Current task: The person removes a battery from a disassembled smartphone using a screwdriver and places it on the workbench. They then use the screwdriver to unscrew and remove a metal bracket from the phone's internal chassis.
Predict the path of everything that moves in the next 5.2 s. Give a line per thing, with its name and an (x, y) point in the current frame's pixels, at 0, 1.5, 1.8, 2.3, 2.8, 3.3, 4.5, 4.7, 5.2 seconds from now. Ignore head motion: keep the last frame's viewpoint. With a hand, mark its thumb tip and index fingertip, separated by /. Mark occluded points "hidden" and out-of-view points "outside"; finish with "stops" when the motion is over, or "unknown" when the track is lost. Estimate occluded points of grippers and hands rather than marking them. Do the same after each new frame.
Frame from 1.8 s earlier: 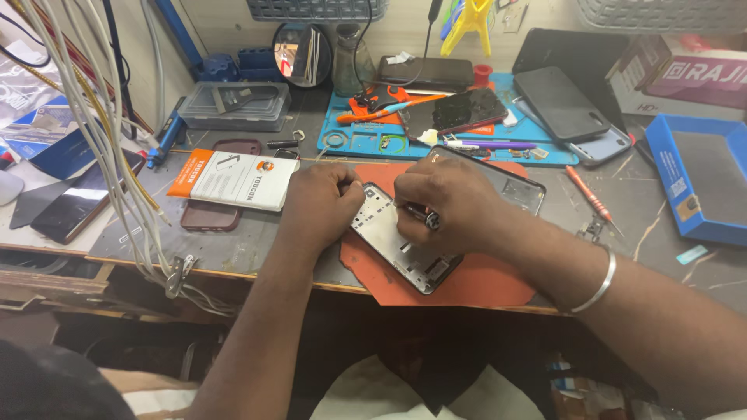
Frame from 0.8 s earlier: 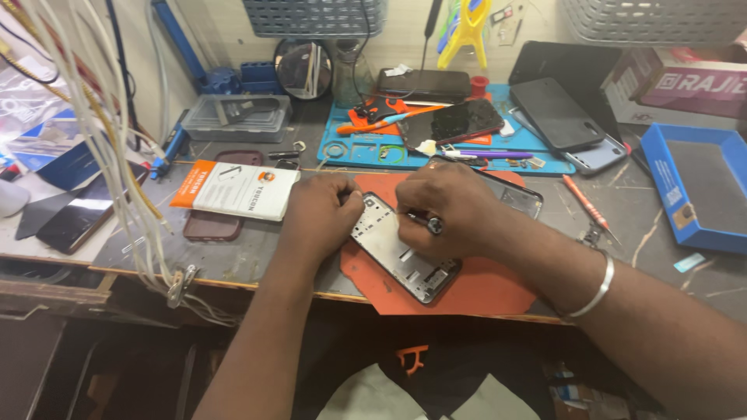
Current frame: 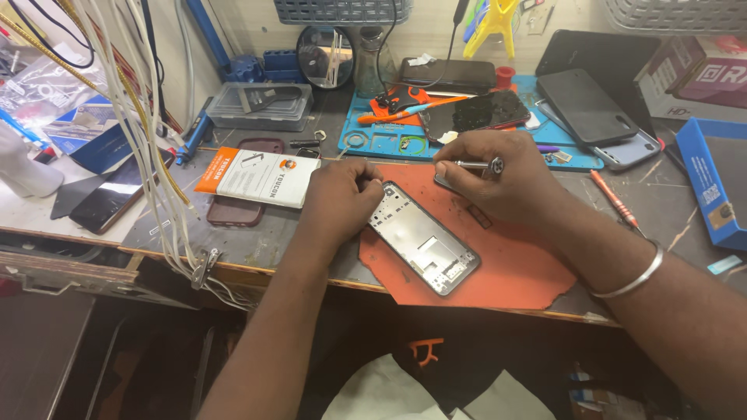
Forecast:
silver precision screwdriver: (473, 166) (452, 160) (448, 152) (453, 144) (457, 136) hidden (500, 136) (492, 142) (476, 162)
disassembled smartphone chassis: (421, 238) (406, 142) (405, 123) (422, 131) (420, 186) (428, 204) stops
white battery with yellow edges: hidden hidden hidden (406, 175) (374, 183) (422, 170) (407, 178) (407, 183) (407, 189)
left hand: (375, 186)/(376, 184) (392, 120)/(401, 114) (408, 137)/(417, 117) (391, 161)/(411, 131) (379, 155)/(390, 123) (401, 151)/(413, 107) (405, 164)/(414, 160) (407, 169)/(417, 163) (409, 174)/(422, 168)
right hand: (444, 172)/(443, 171) (417, 209)/(446, 149) (432, 174)/(436, 145) (462, 141)/(433, 149) (457, 163)/(457, 166) (431, 175)/(436, 185) (467, 135)/(463, 132) (454, 161)/(458, 137) (456, 168)/(458, 156)

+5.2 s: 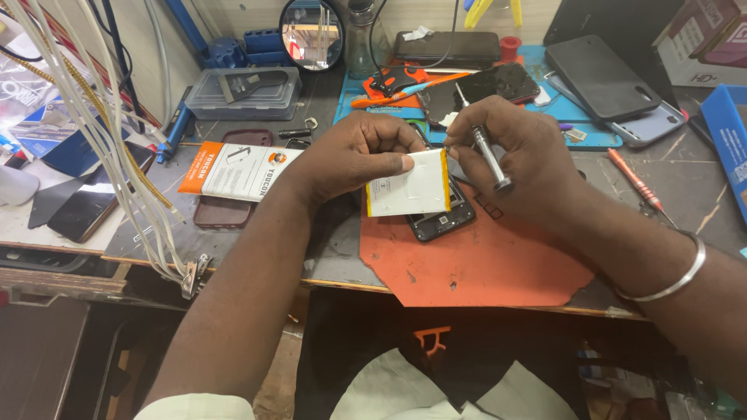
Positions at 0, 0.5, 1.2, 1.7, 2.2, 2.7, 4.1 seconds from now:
silver precision screwdriver: (484, 149) (491, 136) (494, 135) (497, 131) (492, 146) (506, 121) (451, 158)
disassembled smartphone chassis: (437, 215) (437, 215) (437, 215) (437, 215) (437, 215) (437, 215) (405, 186)
white battery with yellow edges: (407, 183) (412, 187) (411, 186) (398, 169) (406, 178) (365, 198) (347, 208)
left hand: (408, 166)/(423, 158) (412, 172)/(425, 165) (414, 173)/(424, 165) (401, 144)/(416, 145) (418, 171)/(426, 161) (390, 166)/(373, 176) (393, 165)/(383, 135)
right hand: (461, 157)/(464, 143) (452, 152)/(459, 142) (452, 155)/(459, 140) (455, 158)/(464, 119) (451, 157)/(459, 135) (462, 128)/(451, 116) (441, 186)/(433, 114)

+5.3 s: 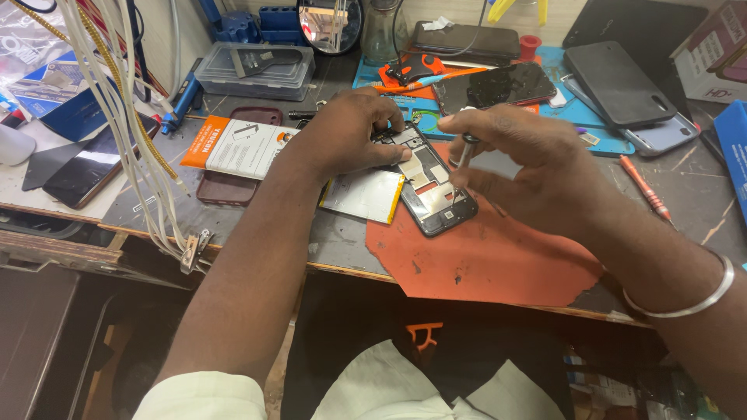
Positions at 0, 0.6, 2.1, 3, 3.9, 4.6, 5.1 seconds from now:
disassembled smartphone chassis: (428, 178) (428, 181) (428, 180) (426, 181) (427, 180) (439, 189) (438, 187)
left hand: (405, 162)/(394, 132) (408, 162)/(395, 134) (408, 161)/(395, 133) (407, 159)/(394, 133) (409, 159)/(395, 134) (426, 209)/(430, 191) (427, 205)/(432, 196)
right hand: (459, 178)/(446, 125) (468, 174)/(450, 134) (461, 187)/(444, 139) (454, 182)/(444, 131) (470, 185)/(447, 147) (464, 191)/(453, 136) (473, 180)/(456, 108)

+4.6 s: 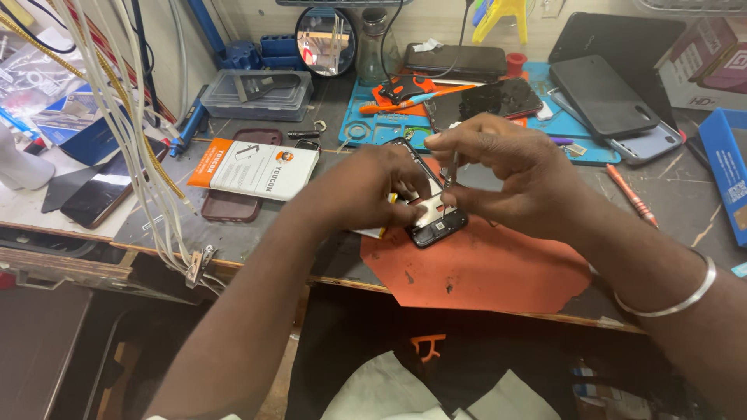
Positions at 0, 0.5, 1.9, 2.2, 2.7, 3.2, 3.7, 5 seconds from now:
silver precision screwdriver: (451, 173) (454, 175) (467, 163) (461, 172) (463, 178) (460, 175) (465, 173) (456, 167)
disassembled smartphone chassis: (425, 198) (423, 197) (413, 195) stops
left hand: (415, 219)/(418, 201) (416, 214)/(420, 206) (358, 147)/(357, 143) (353, 155)/(352, 155) (348, 165)/(345, 164) (348, 169)/(348, 160) (356, 146)/(362, 140) (404, 134)/(405, 132)
right hand: (447, 199)/(432, 148) (454, 188)/(433, 123) (467, 181)/(451, 121) (464, 191)/(440, 133) (465, 189)/(441, 151) (463, 188)/(437, 143) (456, 189)/(443, 139) (451, 201)/(432, 117)

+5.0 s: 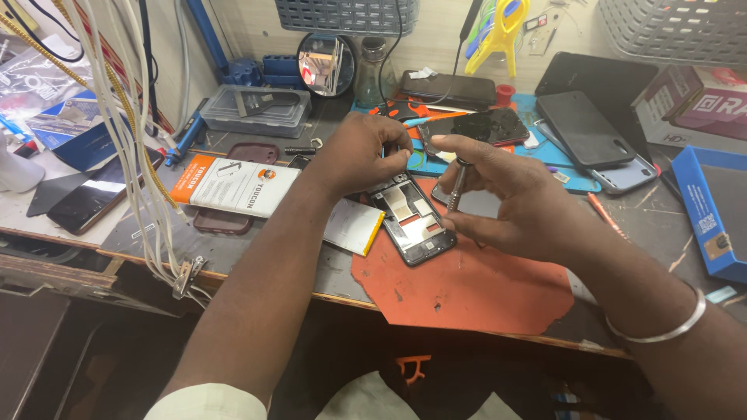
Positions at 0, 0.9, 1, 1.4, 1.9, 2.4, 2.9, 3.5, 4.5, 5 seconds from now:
silver precision screwdriver: (456, 190) (480, 154) (484, 151) (488, 178) (487, 182) (477, 190) (472, 202) (475, 207) (480, 198) (470, 208)
disassembled smartphone chassis: (409, 213) (421, 222) (422, 222) (416, 208) (416, 208) (415, 209) (411, 210) stops
left hand: (406, 156)/(406, 153) (431, 210)/(432, 198) (440, 204)/(439, 196) (374, 163)/(363, 155) (348, 197)/(335, 184) (371, 176)/(354, 168) (379, 183)/(358, 171) (377, 183)/(357, 173) (380, 180)/(362, 167) (379, 180)/(361, 167)
right hand: (450, 222)/(436, 142) (465, 177)/(484, 112) (465, 172)/(487, 109) (475, 206)/(477, 156) (472, 206)/(475, 163) (469, 225)/(465, 175) (454, 227)/(469, 200) (467, 227)/(480, 201) (472, 216)/(487, 184) (465, 230)/(459, 201)

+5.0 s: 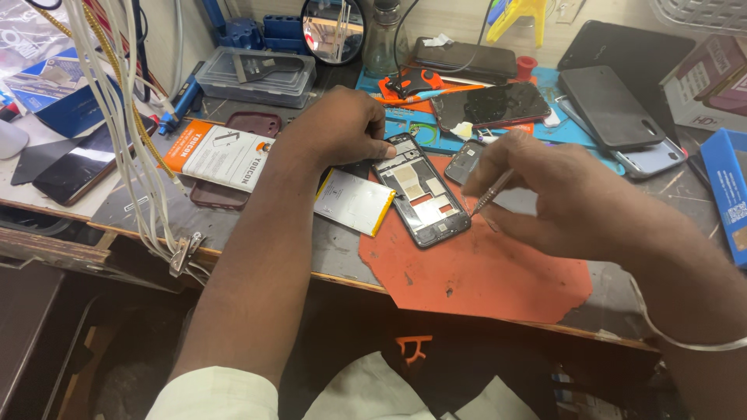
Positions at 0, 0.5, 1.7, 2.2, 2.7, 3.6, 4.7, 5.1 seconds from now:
silver precision screwdriver: (493, 191) (497, 183) (505, 165) (515, 142) (499, 177) (492, 190) (479, 196) (480, 189)
left hand: (389, 157)/(371, 143) (391, 158)/(369, 145) (415, 153)/(399, 137) (424, 179)/(415, 170) (366, 167)/(348, 159) (359, 179)/(343, 165) stops
right hand: (485, 215)/(482, 184) (485, 201)/(497, 174) (490, 196)/(503, 147) (487, 161)/(513, 118) (476, 203)/(489, 161) (484, 207)/(484, 174) (467, 223)/(484, 185) (464, 208)/(488, 182)

